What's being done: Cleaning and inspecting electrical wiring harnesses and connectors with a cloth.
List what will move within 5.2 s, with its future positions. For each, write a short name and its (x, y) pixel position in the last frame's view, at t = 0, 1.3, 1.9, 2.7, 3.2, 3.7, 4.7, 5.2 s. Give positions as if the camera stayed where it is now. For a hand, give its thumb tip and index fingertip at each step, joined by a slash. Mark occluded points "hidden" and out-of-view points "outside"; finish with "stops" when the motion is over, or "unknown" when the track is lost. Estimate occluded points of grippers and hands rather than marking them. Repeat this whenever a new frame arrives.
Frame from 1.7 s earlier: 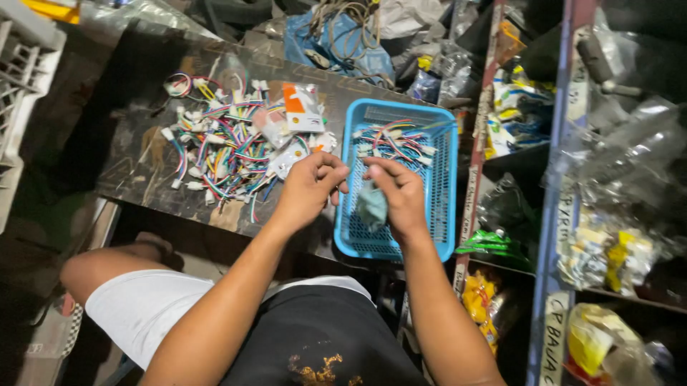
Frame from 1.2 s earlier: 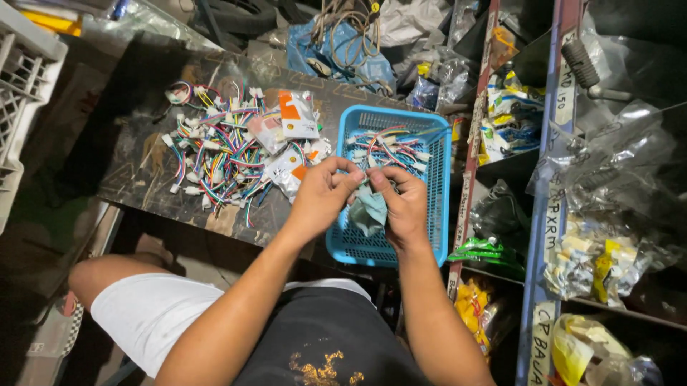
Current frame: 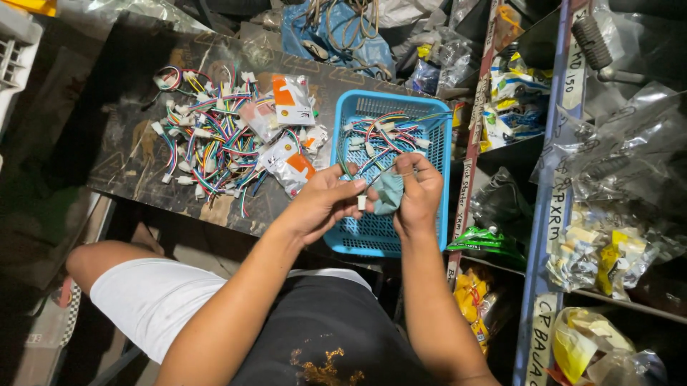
light teal cleaning cloth: (388, 191) (359, 181) (365, 183) (363, 173) (352, 178) (372, 183) (348, 196) (331, 186)
dark-wired harness with white connector: (356, 184) (341, 166) (356, 168) (351, 185) (346, 179) (359, 174) (338, 188) (349, 177)
left hand: (362, 182)/(367, 174) (341, 166)/(342, 155) (351, 177)/(350, 171) (344, 166)/(349, 173) (341, 179)/(344, 161) (366, 174)/(369, 168) (339, 187)/(342, 180) (333, 185)/(339, 180)
right hand: (402, 158)/(396, 161) (367, 179)/(365, 162) (362, 176)/(352, 169) (367, 173)/(366, 161) (363, 175)/(356, 164) (376, 179)/(375, 166) (360, 179)/(350, 174) (337, 187)/(349, 184)

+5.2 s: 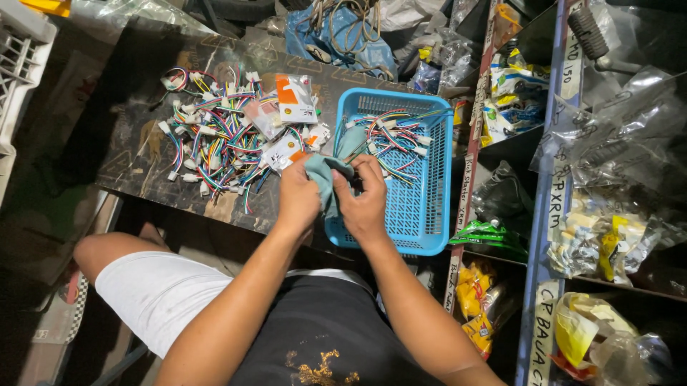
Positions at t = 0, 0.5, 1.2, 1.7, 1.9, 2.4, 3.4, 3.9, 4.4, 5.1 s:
light teal cleaning cloth: (328, 172) (376, 171) (340, 174) (374, 175) (376, 182) (344, 185) (345, 177) (345, 197) (339, 202) (396, 169)
dark-wired harness with white connector: (346, 163) (358, 167) (326, 171) (345, 155) (337, 151) (321, 175) (337, 171) (332, 188) (330, 193) (356, 180)
left hand: (330, 172)/(336, 167) (351, 168)/(353, 167) (337, 167)/(341, 159) (326, 156)/(337, 160) (325, 154)/(335, 155) (331, 173)/(334, 161) (328, 166)/(331, 162) (328, 196)/(331, 178) (330, 199)/(332, 192) (347, 193)/(356, 197)
right hand: (334, 172)/(345, 170) (388, 156)/(384, 152) (347, 163)/(348, 156) (407, 156)/(397, 148) (397, 163)/(387, 155) (351, 168)/(347, 152) (358, 169)/(360, 151) (350, 181)/(361, 164) (338, 189)/(347, 164) (422, 167)/(440, 143)

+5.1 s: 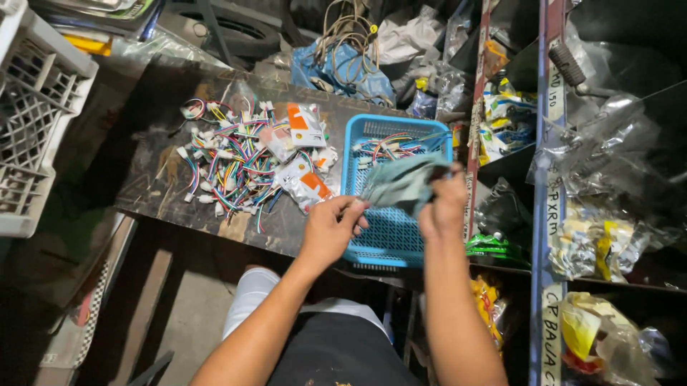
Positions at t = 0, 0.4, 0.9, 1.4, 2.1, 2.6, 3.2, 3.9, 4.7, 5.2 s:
light teal cleaning cloth: (405, 182) (380, 202) (382, 193) (423, 172) (374, 196) (289, 209) (274, 204) (301, 181) (337, 163) (382, 160)
dark-wired harness with white connector: (368, 193) (371, 186) (385, 178) (394, 177) (387, 175) (387, 175) (387, 175) (387, 175) (387, 175) hidden
multicolored wire harness with white connector: hidden hidden hidden hidden hidden hidden (268, 179) (258, 141) (311, 116) (387, 121)
left hand: (362, 204)/(370, 208) (373, 195)/(372, 199) (374, 186)/(375, 178) (389, 180)/(386, 184) (353, 190)/(347, 179) (274, 197)/(274, 190) (267, 194)/(273, 175) (255, 140)/(256, 146) (298, 140)/(293, 131) (374, 159)/(368, 155)
right hand: (429, 179)/(445, 158) (406, 180)/(386, 180) (390, 175)/(404, 162) (450, 166)/(463, 161) (396, 166)/(381, 175) (288, 194)/(284, 185) (275, 190)/(283, 171) (320, 161)/(320, 146) (355, 156)/(347, 143) (379, 155)/(390, 142)

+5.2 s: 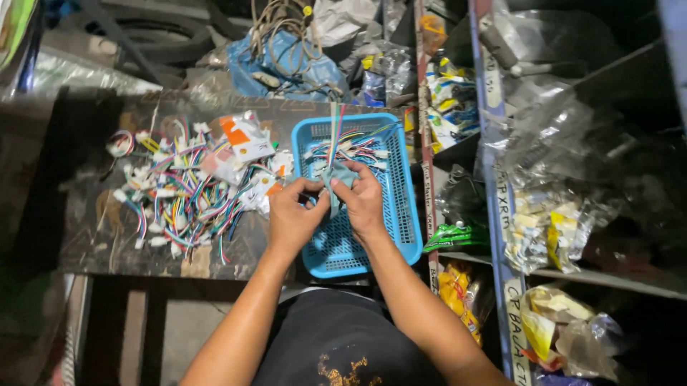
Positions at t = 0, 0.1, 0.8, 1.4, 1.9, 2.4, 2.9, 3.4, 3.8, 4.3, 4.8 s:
light teal cleaning cloth: (338, 184) (342, 185) (347, 179) (366, 172) (350, 170) (339, 174) (337, 170) (372, 160) (382, 168) (352, 175) (366, 180)
multicolored wire harness with white connector: (334, 145) (340, 147) (351, 138) (349, 150) (351, 140) (360, 140) (360, 138) (376, 156) (352, 152) (368, 139) (384, 142)
left hand: (328, 192)/(321, 187) (334, 191)/(327, 187) (338, 188)/(325, 186) (321, 166)/(320, 164) (320, 168)/(327, 161) (336, 176)/(337, 160) (343, 181)/(343, 157) (350, 182)/(356, 170) (331, 178)/(338, 170) (343, 177)/(343, 167) (350, 170)/(355, 167)
right hand: (333, 181)/(342, 163) (340, 180)/(354, 165) (347, 169)/(372, 159) (387, 155)/(388, 144) (360, 157)/(354, 145) (346, 170)/(342, 170) (349, 171)/(344, 170) (405, 148)/(403, 146) (399, 163)/(389, 152) (353, 172)/(350, 169) (366, 166)/(363, 159)

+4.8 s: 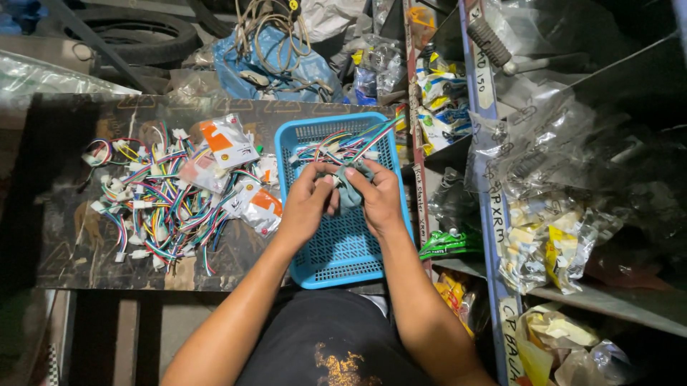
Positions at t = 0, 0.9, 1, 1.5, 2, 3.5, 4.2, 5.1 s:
light teal cleaning cloth: (350, 187) (360, 190) (360, 191) (361, 202) (394, 169) (345, 178) (394, 164) (341, 179)
multicolored wire harness with white connector: (367, 145) (355, 144) (356, 144) (358, 149) (345, 154) (352, 141) (361, 166) (343, 145)
left hand: (331, 177)/(338, 173) (338, 175)/(344, 178) (338, 174)/(346, 178) (342, 175)/(351, 183) (330, 174)/(338, 181) (337, 172)/(336, 175) (342, 187)/(346, 191) (328, 176)/(327, 173)
right hand: (349, 172)/(347, 164) (349, 172)/(349, 176) (350, 174)/(349, 177) (359, 179)/(357, 179) (435, 143)/(423, 128) (345, 176)/(363, 155) (407, 154)/(437, 149) (339, 179)/(359, 161)

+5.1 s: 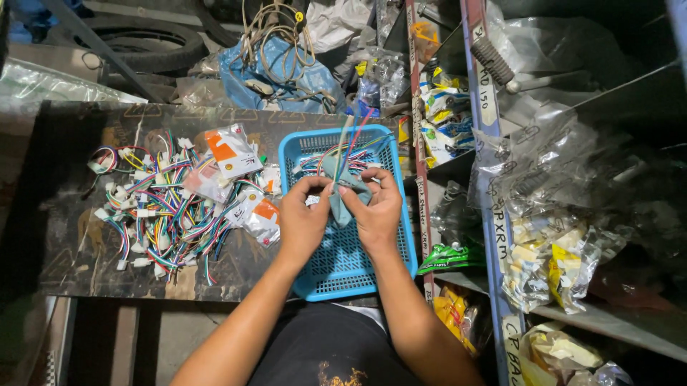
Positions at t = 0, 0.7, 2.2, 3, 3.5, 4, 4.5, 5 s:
light teal cleaning cloth: (343, 191) (345, 201) (334, 241) (362, 246) (276, 255) (211, 254) (209, 248) (232, 196)
multicolored wire harness with white connector: (346, 155) (353, 167) (339, 194) (339, 194) (339, 194) (339, 194) (339, 194) hidden
multicolored wire harness with white connector: hidden hidden hidden hidden hidden (181, 210) (186, 204) (166, 183)
left hand: (330, 187)/(329, 185) (333, 200)/(332, 192) (314, 209)/(314, 202) (312, 218)/(300, 195) (245, 236)/(241, 229) (179, 241)/(163, 219) (180, 217)/(180, 215) (178, 192)/(176, 187)
right hand: (342, 190)/(362, 173) (346, 196)/(366, 184) (342, 211)/(337, 199) (370, 207)/(360, 210) (263, 226)/(259, 221) (189, 224)/(195, 209) (193, 218)/(198, 221) (257, 181)/(249, 172)

